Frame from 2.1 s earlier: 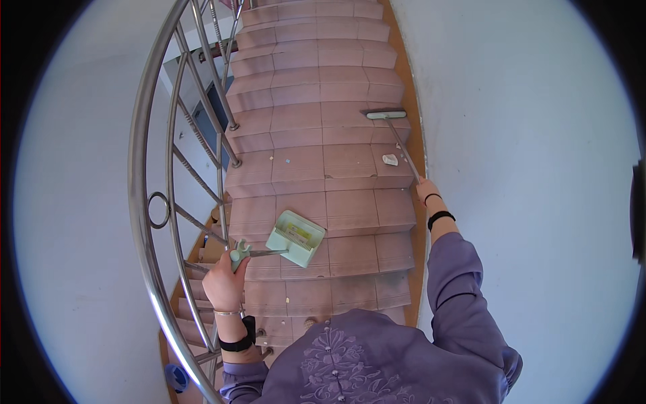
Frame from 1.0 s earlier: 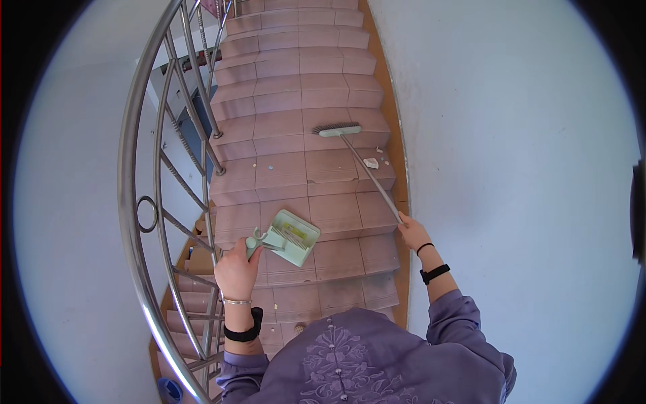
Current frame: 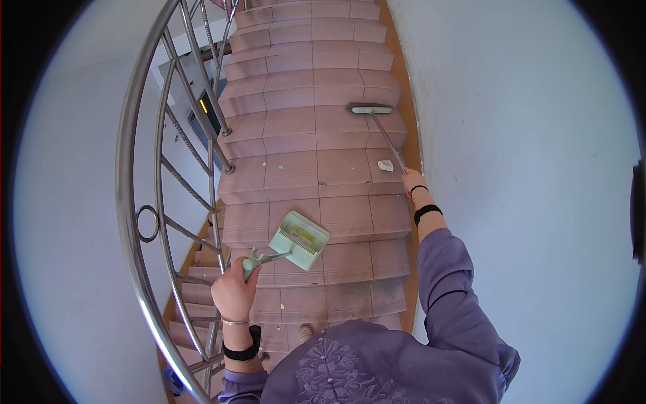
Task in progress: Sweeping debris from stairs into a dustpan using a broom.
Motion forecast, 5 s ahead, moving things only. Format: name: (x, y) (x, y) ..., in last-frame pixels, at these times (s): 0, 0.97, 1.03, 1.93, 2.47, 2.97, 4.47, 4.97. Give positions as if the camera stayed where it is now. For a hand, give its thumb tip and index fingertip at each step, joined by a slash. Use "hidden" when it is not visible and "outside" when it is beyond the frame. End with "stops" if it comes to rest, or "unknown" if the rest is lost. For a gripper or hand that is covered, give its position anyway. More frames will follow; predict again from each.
pale green broom with metal handle: (370, 110) (379, 138) (379, 136) (379, 129) (367, 148) (327, 124) (381, 130) (356, 133)
pale green long-handled dustpan: (300, 240) (290, 254) (291, 254) (299, 259) (295, 259) (297, 251) (298, 254) (299, 258)
right hand: (404, 175)/(405, 168) (425, 229)/(426, 216) (426, 229)/(427, 216) (418, 228)/(422, 215) (416, 257)/(418, 243) (385, 200)/(385, 190) (423, 237)/(424, 225) (410, 219)/(410, 208)

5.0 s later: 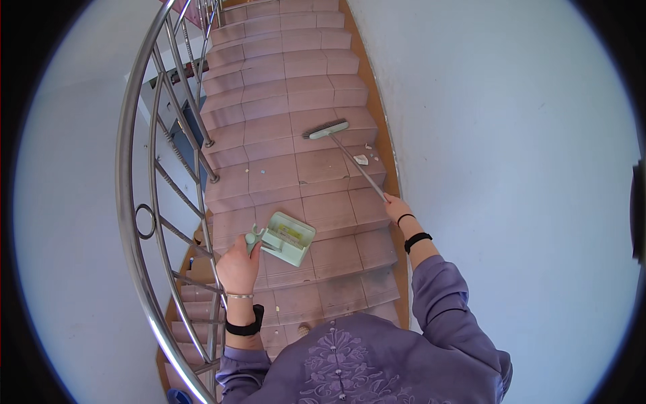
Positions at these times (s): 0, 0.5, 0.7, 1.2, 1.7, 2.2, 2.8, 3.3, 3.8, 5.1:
pale green broom with metal handle: (328, 130) (340, 162) (321, 164) (242, 183) (199, 219) (226, 200) (238, 201) (228, 203) (228, 203) (206, 184)
pale green long-handled dustpan: (287, 238) (283, 245) (285, 242) (272, 280) (243, 299) (246, 293) (261, 297) (242, 294) stops
left hand: (258, 245)/(245, 242) (255, 259)/(242, 261) (260, 258)/(247, 256) (235, 297)/(223, 298) (228, 319)/(217, 319) (233, 308)/(223, 307) (239, 300)/(229, 300) (232, 300)/(224, 298) (230, 289)/(221, 289) (231, 292)/(223, 292)
right hand: (386, 202)/(385, 193) (394, 238)/(392, 228) (399, 260)/(397, 249) (343, 261)/(340, 248) (284, 245)/(279, 237) (315, 252)/(310, 245) (316, 253)/(309, 240) (285, 235)/(284, 230) (302, 245)/(296, 230) (235, 198)/(239, 201)

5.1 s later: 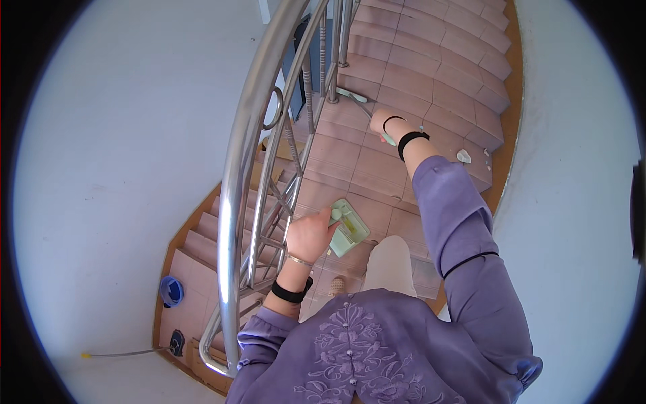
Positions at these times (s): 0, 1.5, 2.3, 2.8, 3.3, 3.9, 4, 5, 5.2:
pale green broom with metal handle: (352, 96) (382, 121) (383, 128) (354, 110) (390, 117) (377, 117) (375, 117) (388, 129) (405, 146)
left hand: (336, 223)/(326, 218) (339, 214)/(327, 210) stops
right hand: (378, 127)/(380, 131) (432, 196)/(434, 203) (425, 222)/(423, 216) (408, 187)/(410, 189) (440, 195)/(441, 201) (410, 198)/(407, 192) (401, 198)/(400, 189) (412, 236)/(413, 219) (422, 263)/(425, 246)

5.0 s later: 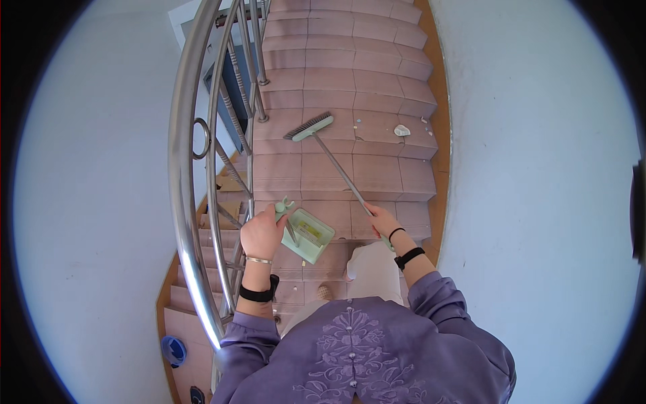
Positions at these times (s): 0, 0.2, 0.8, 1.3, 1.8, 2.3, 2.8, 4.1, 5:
pale green broom with metal handle: (312, 128) (333, 139) (318, 132) (362, 157) (316, 141) (359, 151) (292, 125) (313, 119) (327, 127)
right hand: (368, 219)/(364, 203) (388, 241)/(386, 224) (368, 229)/(365, 214) (396, 266)/(397, 249) (364, 238)/(362, 222) (395, 260)/(396, 243) (346, 204)/(342, 189) (354, 195)/(352, 182) (363, 224)/(365, 206)

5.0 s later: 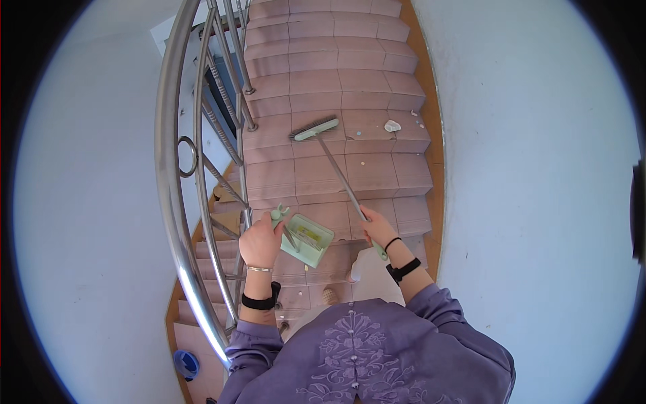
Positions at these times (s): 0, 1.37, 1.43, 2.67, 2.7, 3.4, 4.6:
pale green broom with metal handle: (316, 129) (300, 138) (293, 141) (285, 121) (290, 121) (289, 125) (310, 136)
right hand: (361, 225)/(361, 206) (361, 229)/(361, 212) (360, 227)/(357, 211) (345, 189)/(340, 180) (348, 188)/(344, 179) (350, 200)/(345, 189) (367, 233)/(367, 218)

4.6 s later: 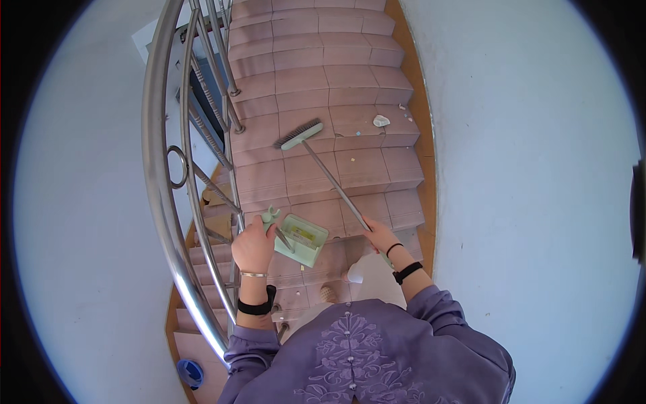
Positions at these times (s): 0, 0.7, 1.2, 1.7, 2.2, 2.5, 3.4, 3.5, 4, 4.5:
pale green broom with metal handle: (301, 136) (316, 137) (354, 147) (341, 122) (346, 111) (376, 112) (339, 130) (352, 131) (392, 130) (356, 132)
pale green long-handled dustpan: (301, 240) (302, 240) (323, 233) (373, 224) (378, 219) (378, 220) stops
left hand: (274, 226)/(260, 226) (274, 229)/(259, 230) (291, 229)/(278, 232) (338, 213)/(324, 215) (349, 217)/(336, 220) (350, 211)/(336, 212) stops
right hand: (364, 232)/(363, 217) (381, 246)/(379, 227) (413, 248)/(410, 231) (405, 211)/(396, 195) (391, 182)/(383, 173) (411, 191)/(406, 179) (395, 215)/(388, 203) (406, 222)/(400, 209) (433, 241)/(431, 224) (406, 226)/(400, 211)

